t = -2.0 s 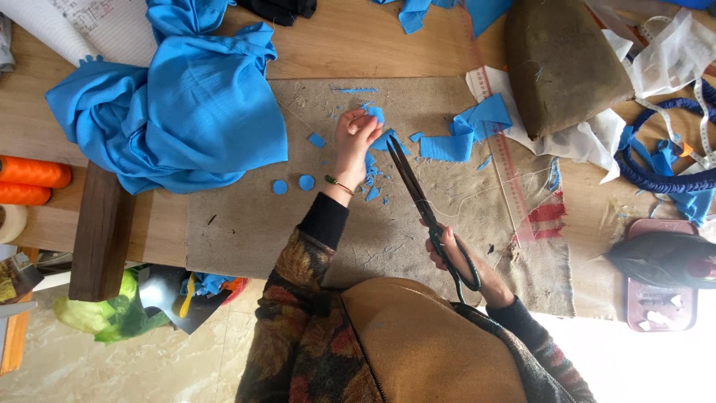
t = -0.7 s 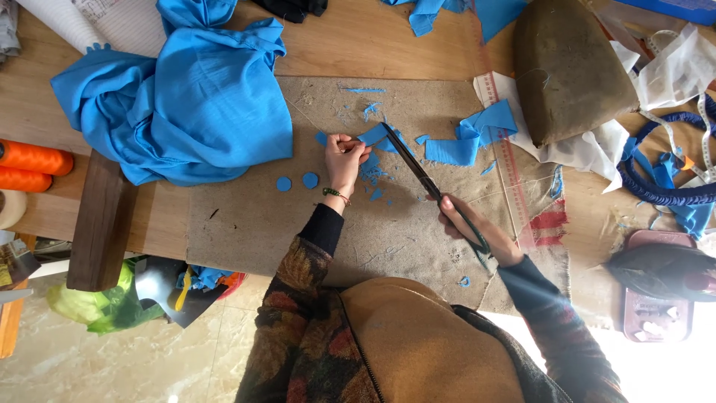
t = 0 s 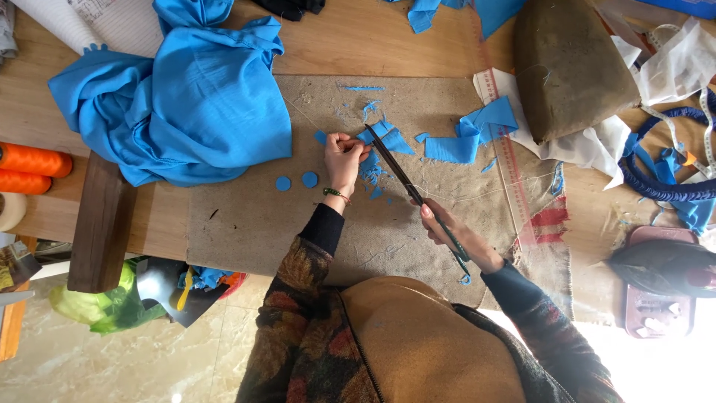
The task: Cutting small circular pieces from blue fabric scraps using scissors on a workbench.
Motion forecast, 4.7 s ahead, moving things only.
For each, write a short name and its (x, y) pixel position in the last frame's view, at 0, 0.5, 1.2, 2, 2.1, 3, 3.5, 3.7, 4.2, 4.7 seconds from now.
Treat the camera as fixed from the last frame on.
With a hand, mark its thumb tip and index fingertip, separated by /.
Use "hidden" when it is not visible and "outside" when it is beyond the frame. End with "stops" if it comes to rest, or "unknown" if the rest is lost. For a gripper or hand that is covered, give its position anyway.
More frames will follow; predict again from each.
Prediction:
large black tailor's scissors: (416, 196) (431, 200) (438, 217) (451, 219) (455, 222) (457, 227) (450, 207) (451, 205) (457, 217) (452, 192)
small blue fabric piece: (395, 142) (395, 142) (395, 142) (411, 138) (412, 140) (408, 145) (406, 146) (405, 146) (389, 146) (387, 148)
left hand: (361, 142)/(349, 138) (359, 138)/(348, 130) (404, 157)/(391, 164) (407, 149)/(406, 149) (405, 145)/(404, 144) (400, 153)/(399, 151) (405, 158)/(404, 150) (404, 158)/(403, 151) (387, 154)/(384, 151) (383, 158)/(379, 150)
right hand: (425, 206)/(415, 218) (442, 207)/(421, 218) (457, 228)/(431, 248) (467, 232)/(441, 238) (470, 231)/(444, 249) (474, 236)/(447, 261) (461, 222)/(446, 217) (464, 216)/(446, 215) (478, 227)/(457, 245) (467, 205)/(452, 215)

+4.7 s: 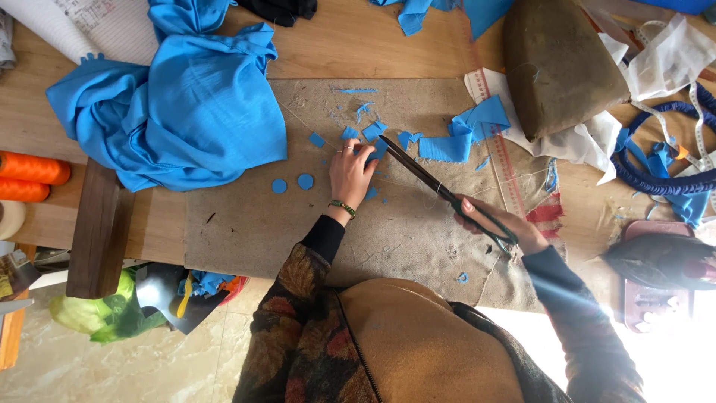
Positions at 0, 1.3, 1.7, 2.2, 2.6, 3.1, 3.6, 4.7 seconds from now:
large black tailor's scissors: (443, 191) (447, 218) (427, 220) (422, 213) (422, 211) (452, 188) (443, 185) (443, 185)
small blue fabric piece: (377, 149) (383, 134) (381, 136) (388, 142) (387, 142) (330, 156) (328, 161) (344, 158)
left hand: (375, 160)/(371, 152) (376, 132)/(374, 134) (375, 137)/(374, 137) (384, 148)/(379, 149) (384, 145)/(381, 146) (326, 156)/(324, 155) (325, 161)/(325, 158) (329, 151)/(340, 149)
right hand: (458, 203)/(444, 214) (468, 233)/(436, 232) (449, 238)/(420, 242) (437, 233)/(416, 217) (430, 234)/(414, 216) (446, 227)/(469, 194) (375, 150)/(376, 149) (347, 155)/(350, 153)

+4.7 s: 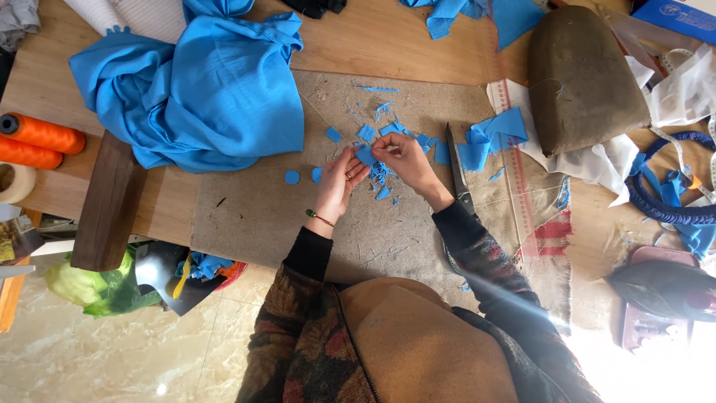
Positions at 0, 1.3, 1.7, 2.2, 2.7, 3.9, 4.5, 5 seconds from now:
small blue fabric piece: (365, 156) (360, 151) (354, 148) (360, 152) (373, 149) (377, 146) (388, 142) (400, 160)
small blue fabric square: (366, 133) (361, 150) hidden hidden hidden hidden hidden hidden
small blue fabric square: (389, 129) (389, 129) (389, 129) (388, 131) (374, 148) hidden hidden hidden
left hand: (350, 147)/(361, 146) (345, 140)/(359, 143) (353, 149)/(352, 141) (357, 150)/(358, 145) (365, 149)/(370, 143) (372, 146)/(375, 137) (387, 151)/(390, 143) (393, 157)/(400, 158)
right hand: (369, 152)/(371, 150) (363, 148)/(365, 145) (390, 124)/(388, 121) (385, 136)/(389, 137) (373, 158)/(375, 156) (385, 146)/(389, 147) (393, 145)/(393, 144) (405, 163)/(406, 157)

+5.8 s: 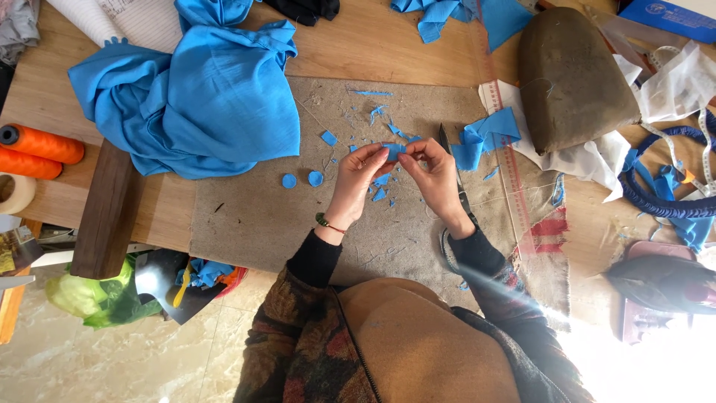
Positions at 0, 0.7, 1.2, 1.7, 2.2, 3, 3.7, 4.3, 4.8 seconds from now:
large black tailor's scissors: (460, 194) (460, 194) (460, 194) (460, 194) (460, 194) (431, 211) (430, 218) (438, 182) (409, 183)
small blue fabric piece: (393, 151) (387, 144) (387, 145) (391, 146) (376, 129) (391, 127) (390, 128) (403, 195) (384, 199)
left hand: (387, 151)/(391, 145) (379, 146)/(384, 142) (379, 146)/(384, 143) (385, 146)/(389, 144) (369, 133)/(370, 130) (383, 130)/(386, 125) (384, 132)/(385, 127) (399, 190)/(405, 182) (380, 197)/(385, 187)
right hand: (399, 157)/(404, 153) (401, 155)/(400, 144) (404, 156)/(402, 143) (403, 156)/(402, 141) (460, 232)/(475, 194) (447, 230)/(412, 213) (433, 236)/(420, 203) (411, 202)/(424, 182) (390, 194)/(395, 175)

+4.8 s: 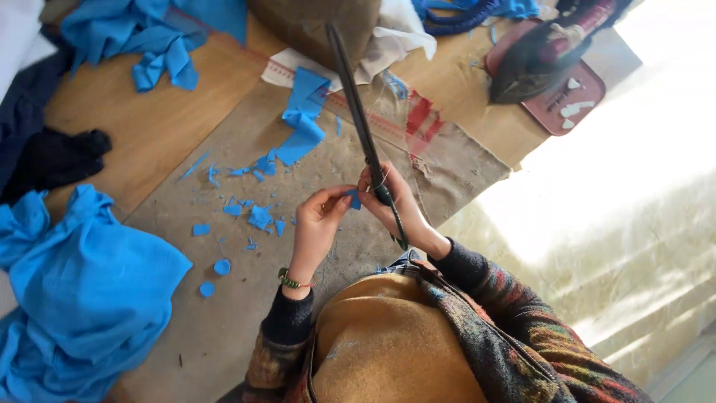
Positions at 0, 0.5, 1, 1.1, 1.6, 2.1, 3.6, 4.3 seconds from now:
large black tailor's scissors: (377, 179) (419, 159) (404, 205) (404, 207) (405, 206) (411, 206) (422, 198) (438, 151)
small blue fabric piece: (354, 198) (375, 169) (366, 142) (366, 142) (372, 143) (367, 147) (372, 161) (391, 166)
left hand: (349, 196)/(354, 186) (374, 169)/(375, 166) (366, 145)/(368, 141) (367, 146)/(368, 141) (372, 146)/(375, 141) (370, 151)/(368, 142) (374, 166)/(377, 160) (393, 176)/(396, 169)
right hand: (358, 193)/(362, 172) (392, 175)/(402, 159) (410, 229)/(390, 195) (409, 229)/(390, 197) (414, 227)/(390, 198) (430, 234)/(399, 208) (428, 225)/(408, 208) (403, 170)/(415, 154)

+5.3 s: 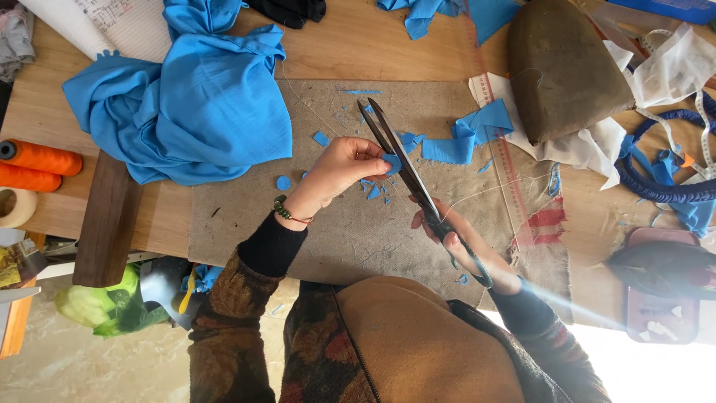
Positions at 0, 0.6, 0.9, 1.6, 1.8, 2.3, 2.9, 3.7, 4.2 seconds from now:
large black tailor's scissors: (431, 210) (434, 197) (440, 155) (444, 171) (429, 202) (433, 211) (435, 211) (435, 179) (429, 183)
small blue fabric piece: (390, 165) (395, 167) (410, 184) (400, 160) (389, 154) (390, 156) (391, 160) (277, 178) (279, 185)
left hand: (388, 169)/(389, 162) (392, 171)/(394, 167) (408, 193)/(408, 189) (398, 165)/(398, 159) (385, 159)/(383, 153) (388, 159)/(387, 154) (389, 162)/(390, 157) (279, 162)/(277, 161) (278, 190)/(274, 189)
right hand: (457, 240)/(409, 200) (447, 228)/(419, 199) (411, 189)/(421, 157) (465, 204)/(428, 166) (464, 236)/(412, 194) (443, 243)/(417, 196) (449, 241)/(418, 203) (435, 214)/(449, 174) (321, 180)/(318, 178)

